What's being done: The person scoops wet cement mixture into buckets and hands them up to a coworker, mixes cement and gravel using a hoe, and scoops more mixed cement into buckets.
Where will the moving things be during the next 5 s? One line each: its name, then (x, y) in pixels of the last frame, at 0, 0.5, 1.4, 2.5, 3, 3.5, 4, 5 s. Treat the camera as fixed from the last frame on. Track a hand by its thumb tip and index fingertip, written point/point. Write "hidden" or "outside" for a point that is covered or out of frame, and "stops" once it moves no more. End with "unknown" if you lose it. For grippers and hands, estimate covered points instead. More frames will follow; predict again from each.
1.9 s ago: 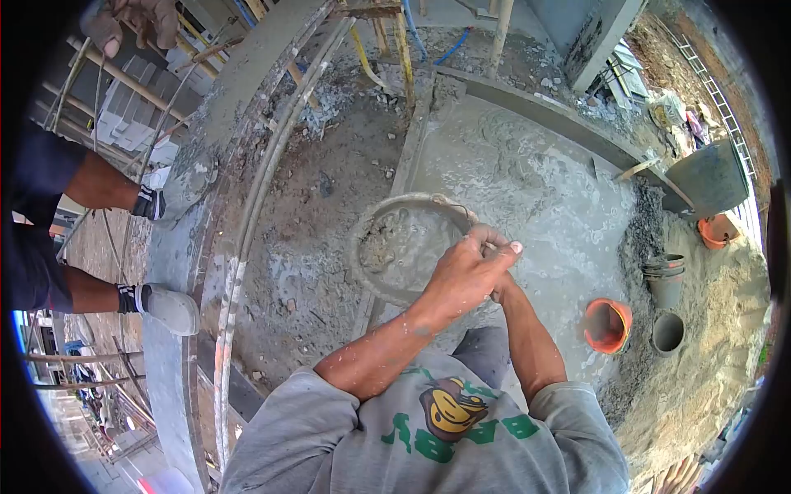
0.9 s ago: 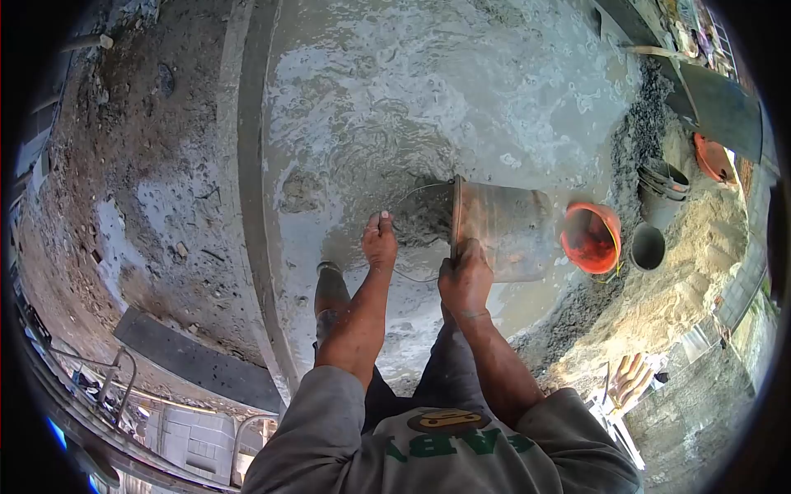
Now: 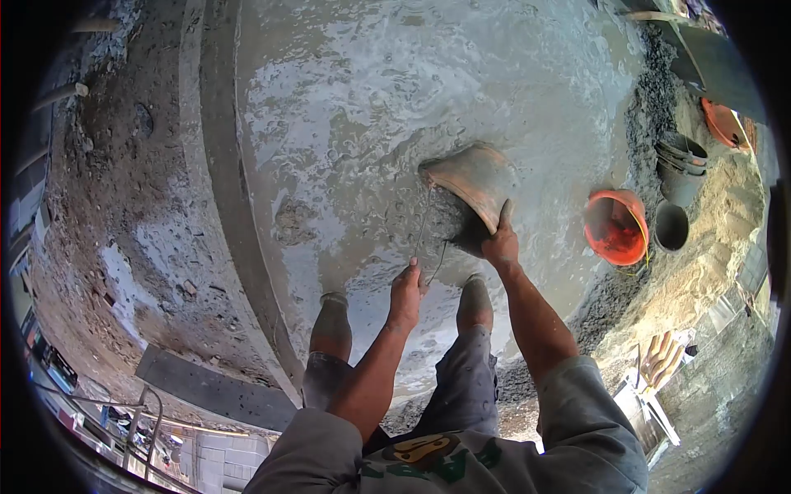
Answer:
cement-coated bucket with wire handle: (470, 194) (428, 249) hidden hidden hidden hidden hidden hidden
orange bucket with yellow handle: (615, 226) (615, 226) (615, 226) (615, 226) (619, 218) (628, 225) (535, 34) (394, 193)
left hand: (414, 259)/(419, 281) (478, 313)/(462, 316) unknown
right hand: (493, 240)/(512, 202) (471, 247)/(467, 237) unknown

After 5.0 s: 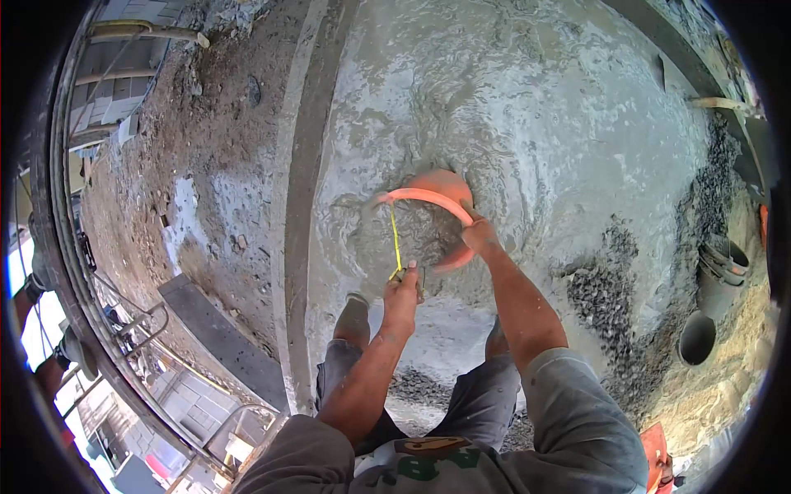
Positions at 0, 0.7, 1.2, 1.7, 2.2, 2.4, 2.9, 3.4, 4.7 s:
orange bucket with yellow handle: (426, 220) (518, 354) hidden hidden hidden hidden hidden hidden hidden
left hand: (414, 265)/(416, 282) (474, 397)/(470, 372) unknown
right hand: (465, 230)/(465, 211) (552, 331)/(556, 320) outside unknown

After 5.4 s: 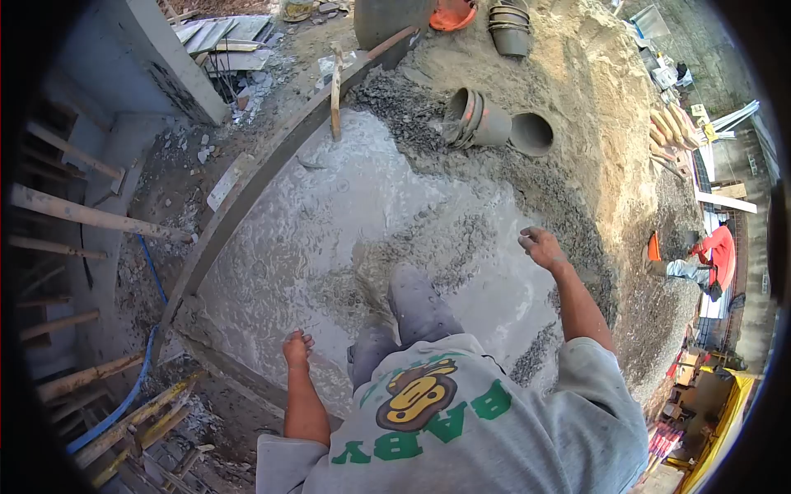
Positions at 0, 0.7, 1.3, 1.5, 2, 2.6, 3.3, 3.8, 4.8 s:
gray bucket with wire handle: (459, 116) (459, 116) (459, 116) (459, 116) (458, 115) (474, 163) (362, 242) (347, 200) (303, 295)
gray bucket with wire handle: (472, 120) (472, 120) (472, 120) (472, 120) (473, 116) (454, 154) (425, 213) stops
cement-coated orange bucket with yellow handle: (492, 126) (492, 126) (492, 126) (492, 126) (492, 120) (480, 152) (463, 197) stops
left hand: (297, 329)/(303, 331) (310, 362)/(315, 362) (334, 232)/(339, 238) (365, 226)/(368, 234) (386, 238)/(388, 245) (395, 200)/(402, 216) (336, 235)/(353, 242) (315, 222)/(332, 224) (283, 296)/(294, 305)
right hand: (522, 240)/(524, 236) (501, 217)/(506, 215) (547, 308)/(547, 317) (512, 265)/(518, 273) (464, 108)/(477, 96) (497, 155)/(505, 141) (396, 238)/(402, 239) (364, 192)/(359, 173) (318, 272)/(318, 266)

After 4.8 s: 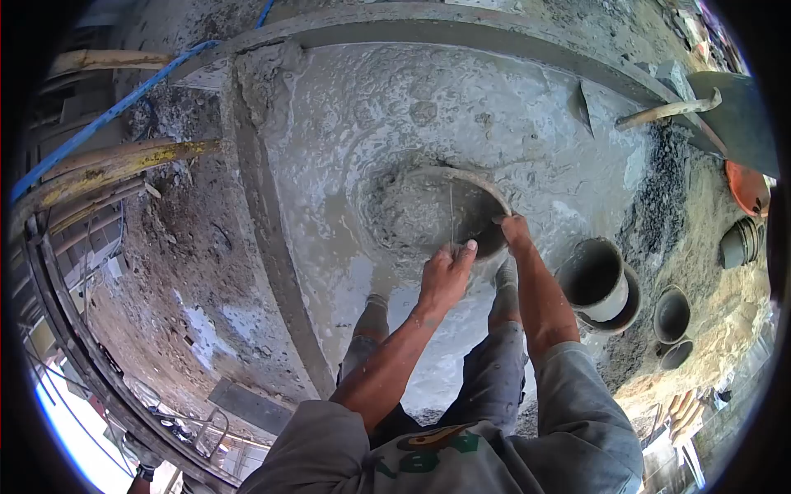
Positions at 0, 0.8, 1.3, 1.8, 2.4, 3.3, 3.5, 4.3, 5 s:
gray bucket with wire handle: (593, 278) (593, 278) (593, 278) (593, 278) (597, 279) (512, 161) (471, 185) (317, 334) hidden

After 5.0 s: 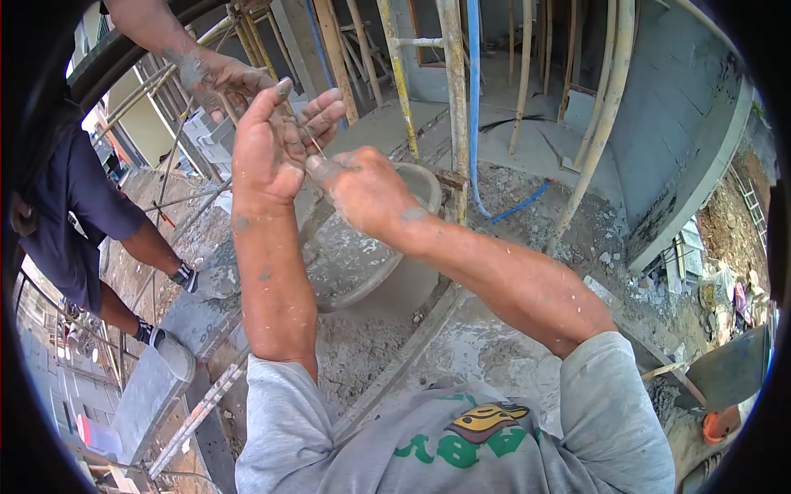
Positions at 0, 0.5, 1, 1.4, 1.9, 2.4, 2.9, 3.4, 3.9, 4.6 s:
gray bucket with wire handle: (365, 241) (294, 218) hidden hidden hidden hidden hidden hidden hidden hidden
cement-coated orange bucket with yellow handle: (584, 483) (584, 483) (584, 483) (581, 480) outside outside (511, 470) (526, 404) (567, 370) (523, 391)
left hand: (279, 91)/(303, 91) (158, 136)/(184, 125) (518, 323)/(513, 323) (588, 425)/(580, 425) (564, 486)/(556, 485) outside (530, 428)/(521, 428) (516, 360)/(505, 368) (530, 365)/(526, 373) (482, 394)/(483, 405)
right hand: (314, 172)/(332, 192) (218, 174)/(221, 164) (584, 443)/(581, 447) (599, 492)/outside outside outside (508, 466)/(524, 475) (527, 404)/(549, 402) (553, 380)/(569, 365) (525, 393)/(528, 375)

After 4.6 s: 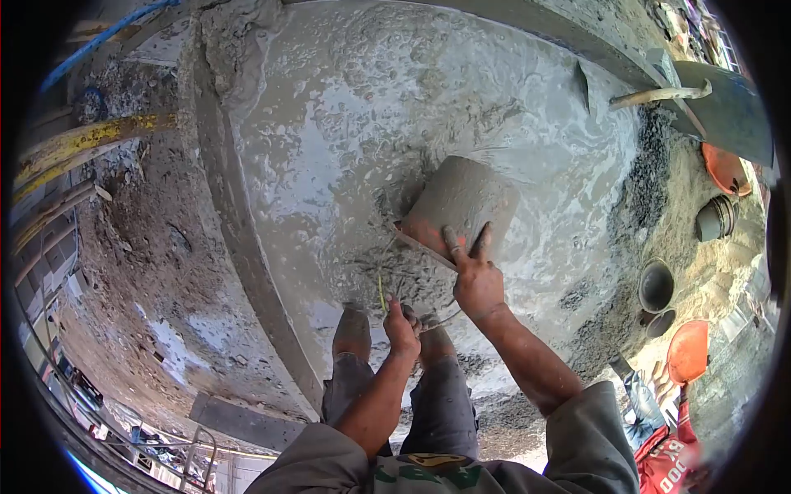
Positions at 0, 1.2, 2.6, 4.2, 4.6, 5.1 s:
cement-coated orange bucket with yellow handle: (457, 212) (387, 88) (463, 261) hidden hidden hidden
left hand: (388, 297)/(404, 315) (380, 130)/(390, 143) (412, 318)/(408, 330) unknown
right hand: (468, 276)/(451, 233) (409, 47)/(417, 17) (493, 241)/(502, 233) (611, 381)/(607, 378) (592, 386)/(590, 378) (573, 420)/(565, 416)

